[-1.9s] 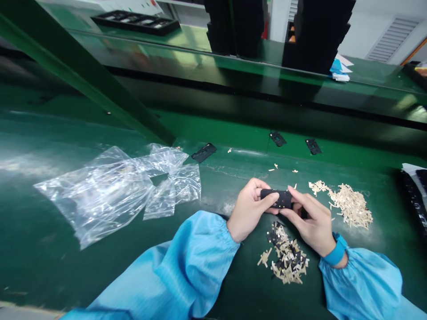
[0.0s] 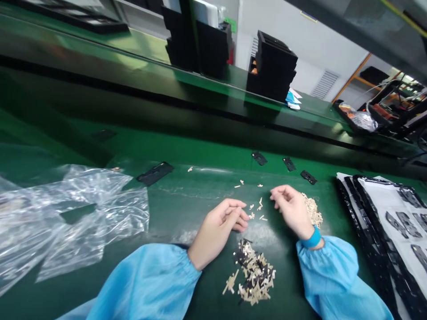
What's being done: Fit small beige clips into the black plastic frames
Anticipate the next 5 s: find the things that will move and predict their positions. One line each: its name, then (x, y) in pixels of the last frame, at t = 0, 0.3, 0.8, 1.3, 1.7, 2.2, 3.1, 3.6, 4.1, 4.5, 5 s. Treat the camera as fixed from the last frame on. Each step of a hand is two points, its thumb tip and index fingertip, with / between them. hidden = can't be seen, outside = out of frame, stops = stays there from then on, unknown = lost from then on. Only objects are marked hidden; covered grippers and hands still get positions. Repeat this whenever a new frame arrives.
black plastic frame: (259, 158) (259, 158) (264, 160) (223, 197) (215, 205) (210, 215) (223, 212) (227, 210) stops
left hand: (244, 207)/(243, 209) (244, 208)/(245, 209) (244, 208)/(245, 209) (241, 202)/(243, 201) (238, 199)/(232, 200) (232, 194)/(228, 200) (244, 212)/(245, 205) (248, 216)/(244, 210) stops
right hand: (275, 190)/(273, 194) (313, 178)/(311, 180) (268, 165)/(272, 164) (254, 191)/(256, 193) (251, 232)/(251, 235) (250, 235)/(249, 244) (253, 220)/(254, 226) (255, 224)/(249, 225) (252, 220)/(254, 225) stops

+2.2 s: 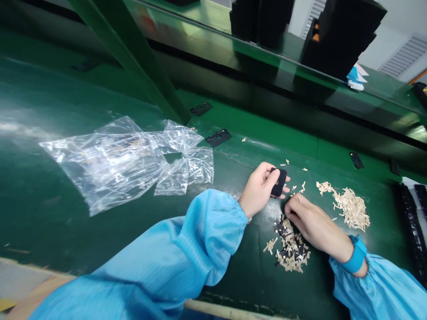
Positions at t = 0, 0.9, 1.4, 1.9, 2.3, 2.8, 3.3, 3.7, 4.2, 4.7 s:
black plastic frame: (278, 181) (287, 182) (291, 182) (289, 183) (289, 185) (288, 184) (289, 184) (290, 186) (288, 183) (290, 181)
left hand: (284, 169)/(277, 174) (290, 189)/(290, 182) (294, 194)/(289, 187) (289, 193)/(286, 186) (289, 194)/(287, 187) (290, 192)/(286, 186) (291, 193)/(288, 184) (288, 191)/(287, 183) (284, 191)/(286, 182) (290, 193)/(288, 183)
right hand: (291, 212)/(290, 219) (297, 199)/(297, 204) (297, 203)/(292, 202) (295, 198)/(295, 204) (295, 198)/(295, 202) (296, 196)/(295, 201) stops

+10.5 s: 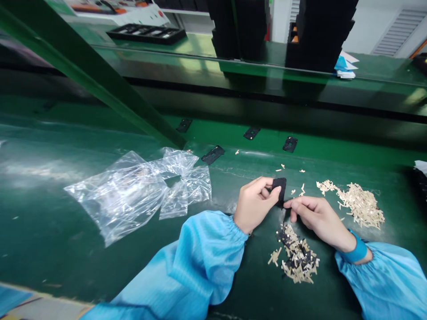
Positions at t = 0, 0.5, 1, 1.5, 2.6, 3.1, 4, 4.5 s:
black plastic frame: (279, 191) (279, 191) (280, 192) (283, 196) (285, 198) (284, 197) (285, 197) (280, 194)
small beige and black clip: (283, 205) (285, 206) (287, 205) (292, 205) (292, 209) (292, 209) (295, 203) (299, 199)
left hand: (277, 189)/(279, 188) (280, 188)/(279, 188) (281, 189)/(280, 189) (285, 191)/(283, 192) (287, 192)/(284, 194) (285, 192)/(284, 193) (287, 192)/(285, 192) (286, 190)/(280, 176)
right hand: (291, 202)/(291, 221) (293, 200)/(285, 207) (293, 200)/(287, 208) (288, 207)/(293, 212) (289, 207)/(297, 216) (287, 213)/(297, 214) (295, 207)/(301, 212) (305, 193)/(305, 200)

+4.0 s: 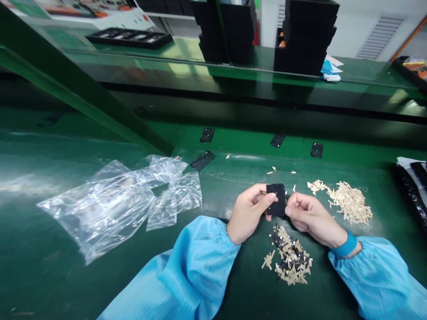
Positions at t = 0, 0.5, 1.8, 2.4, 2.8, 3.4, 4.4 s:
left hand: (277, 194)/(276, 194) (277, 193)/(271, 179) (277, 194)/(271, 189) (277, 194)/(270, 188) (276, 194)/(268, 189) (279, 197)/(272, 194) (279, 202)/(278, 200)
right hand: (285, 209)/(292, 213) (295, 194)/(296, 202) (293, 203)/(291, 209) (291, 206)/(290, 210) (286, 213)/(290, 196) (290, 213)/(288, 200) (287, 213)/(292, 195)

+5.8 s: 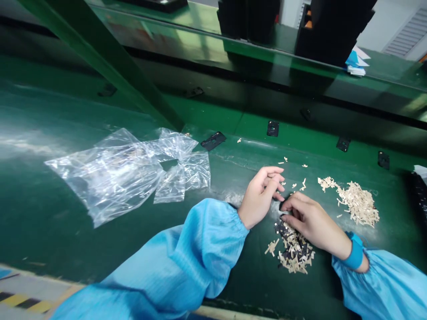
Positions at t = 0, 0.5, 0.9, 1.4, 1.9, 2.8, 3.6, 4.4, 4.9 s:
small beige and black clip: (282, 212) (293, 197) (294, 195) (293, 199) (294, 200) (294, 200) (294, 199) (294, 196) (295, 195)
left hand: (281, 176)/(282, 173) (292, 192)/(290, 203) (295, 196)/(289, 204) (291, 198)/(290, 201) (287, 201)/(291, 206) (288, 201)/(296, 202) (284, 201)/(289, 206) (285, 191)/(292, 196) (289, 194)/(294, 194)
right hand: (285, 215)/(284, 217) (296, 198)/(298, 203) (300, 195)/(300, 197) (293, 201)/(296, 204) (295, 198)/(296, 203) (295, 198)/(296, 204) (294, 198)/(296, 203) stops

